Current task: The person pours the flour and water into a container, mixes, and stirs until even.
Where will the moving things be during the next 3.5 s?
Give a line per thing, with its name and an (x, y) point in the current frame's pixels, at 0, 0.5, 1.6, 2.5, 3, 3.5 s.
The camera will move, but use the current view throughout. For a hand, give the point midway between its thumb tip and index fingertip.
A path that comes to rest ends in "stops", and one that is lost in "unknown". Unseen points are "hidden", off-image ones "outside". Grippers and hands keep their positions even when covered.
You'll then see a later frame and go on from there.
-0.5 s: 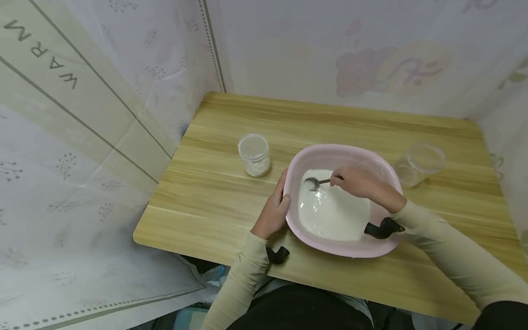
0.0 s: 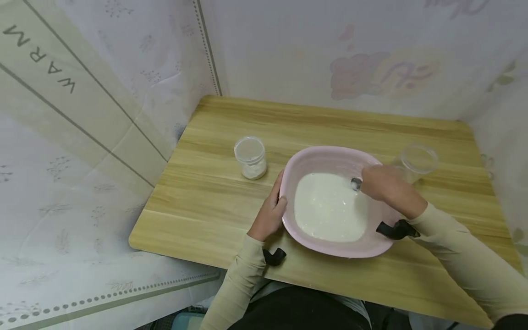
metal spoon: (358, 184) hidden (328, 227) (341, 173) (365, 196) hidden

